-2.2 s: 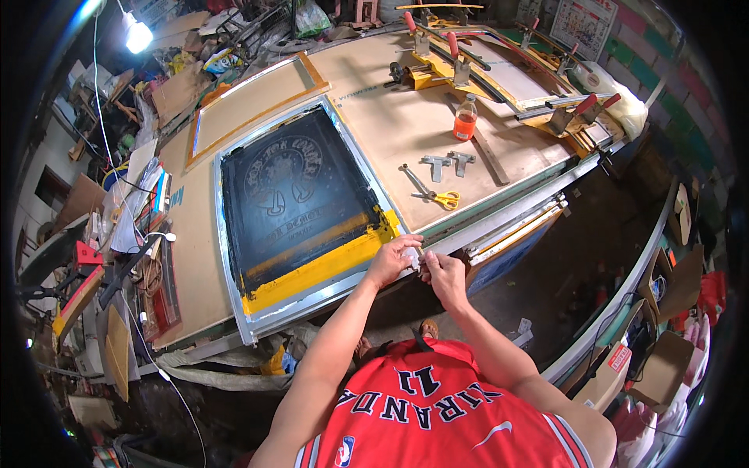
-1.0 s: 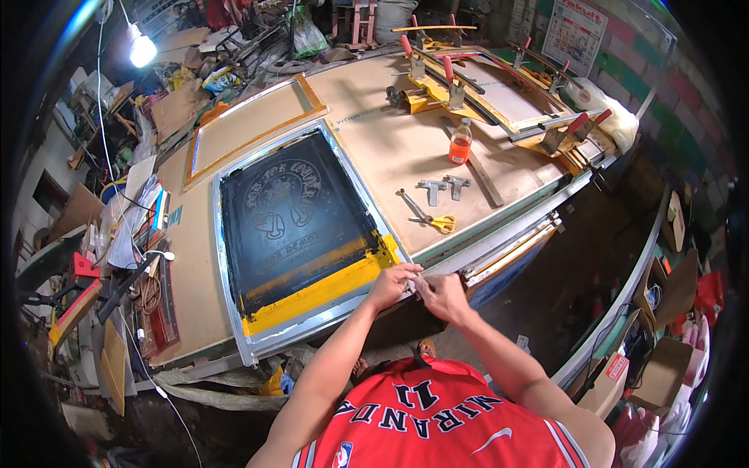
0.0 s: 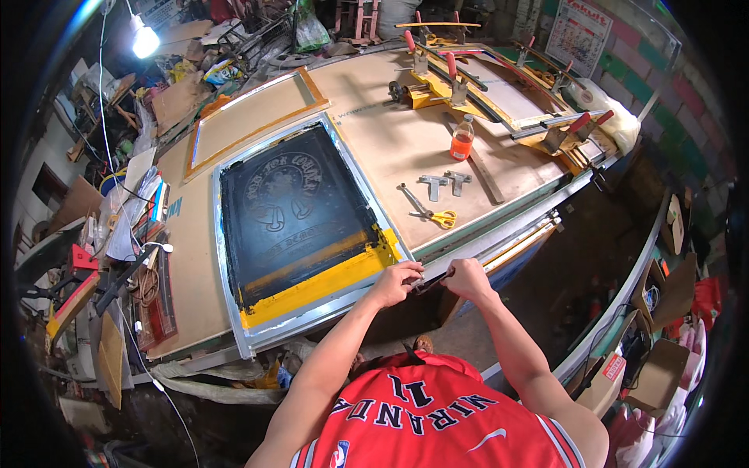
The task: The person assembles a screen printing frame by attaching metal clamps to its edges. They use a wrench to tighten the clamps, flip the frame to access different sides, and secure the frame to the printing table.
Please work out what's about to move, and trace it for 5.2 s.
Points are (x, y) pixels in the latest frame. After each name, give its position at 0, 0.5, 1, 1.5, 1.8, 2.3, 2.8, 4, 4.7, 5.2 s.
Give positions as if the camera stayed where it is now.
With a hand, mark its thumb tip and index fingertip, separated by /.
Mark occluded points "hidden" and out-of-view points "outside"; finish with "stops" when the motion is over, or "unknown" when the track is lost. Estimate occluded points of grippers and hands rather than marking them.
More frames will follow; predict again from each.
L-shaped metal hex wrench: (435, 282) (407, 301) (430, 290) (433, 284) (432, 283) (412, 298) (422, 293) (429, 292) (418, 292) (428, 289)
left hand: (410, 288)/(421, 276) (413, 284)/(419, 275) (420, 296)/(415, 294) (420, 295)/(415, 296) (416, 290)/(421, 284) (417, 285)/(424, 280) (410, 292)/(420, 282) (418, 299)/(420, 292) (417, 293)/(421, 285) (417, 300)/(420, 294)
right hand: (445, 274)/(449, 276) (385, 306)/(399, 307) (435, 294)/(437, 289) (433, 289)/(436, 283) (450, 260)/(443, 270) (385, 303)/(386, 305) (419, 298)/(417, 292) (433, 292)/(437, 289) (393, 302)/(400, 303) (415, 302)/(417, 301)

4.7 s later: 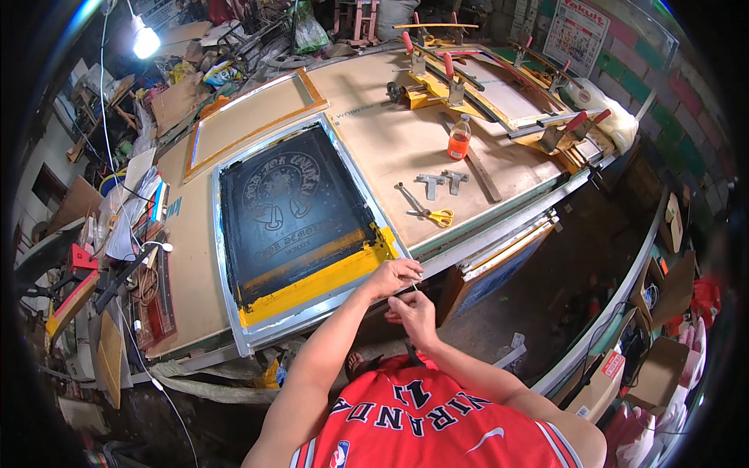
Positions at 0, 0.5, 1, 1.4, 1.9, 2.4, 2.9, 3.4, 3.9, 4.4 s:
L-shaped metal hex wrench: (415, 290) (425, 288) (435, 285) (434, 283) (421, 293) (409, 302) (433, 288) (425, 292) (418, 296) (434, 290)
right hand: (392, 300)/(398, 301) (413, 301)/(415, 300) (452, 266)/(451, 274) (452, 266)/(440, 275) (420, 286)/(413, 285) (391, 307)/(390, 306) (439, 291)/(439, 288) (424, 285)/(416, 287) (395, 306)/(392, 300) (441, 288)/(444, 287)

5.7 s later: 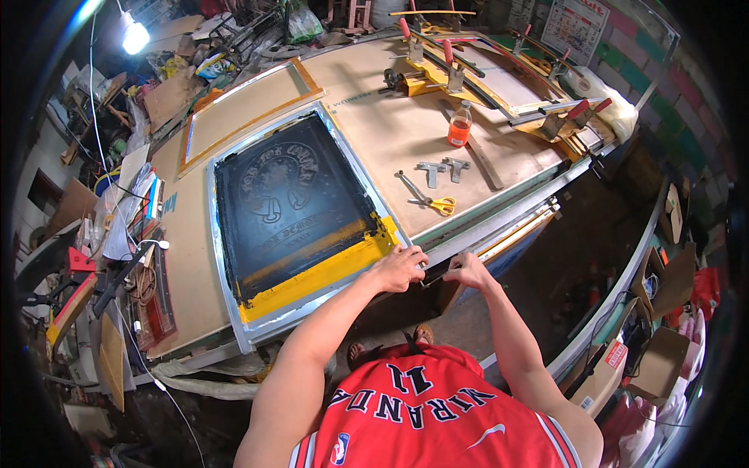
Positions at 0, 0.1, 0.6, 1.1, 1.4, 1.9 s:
L-shaped metal hex wrench: (435, 281) (437, 280) (425, 286) (423, 289) (436, 280) (422, 291)
right hand: (445, 272)/(451, 274) (449, 261)/(451, 275) (429, 276)/(427, 283) (405, 295)/(401, 295) (448, 278)/(454, 276) (421, 294)/(412, 305)

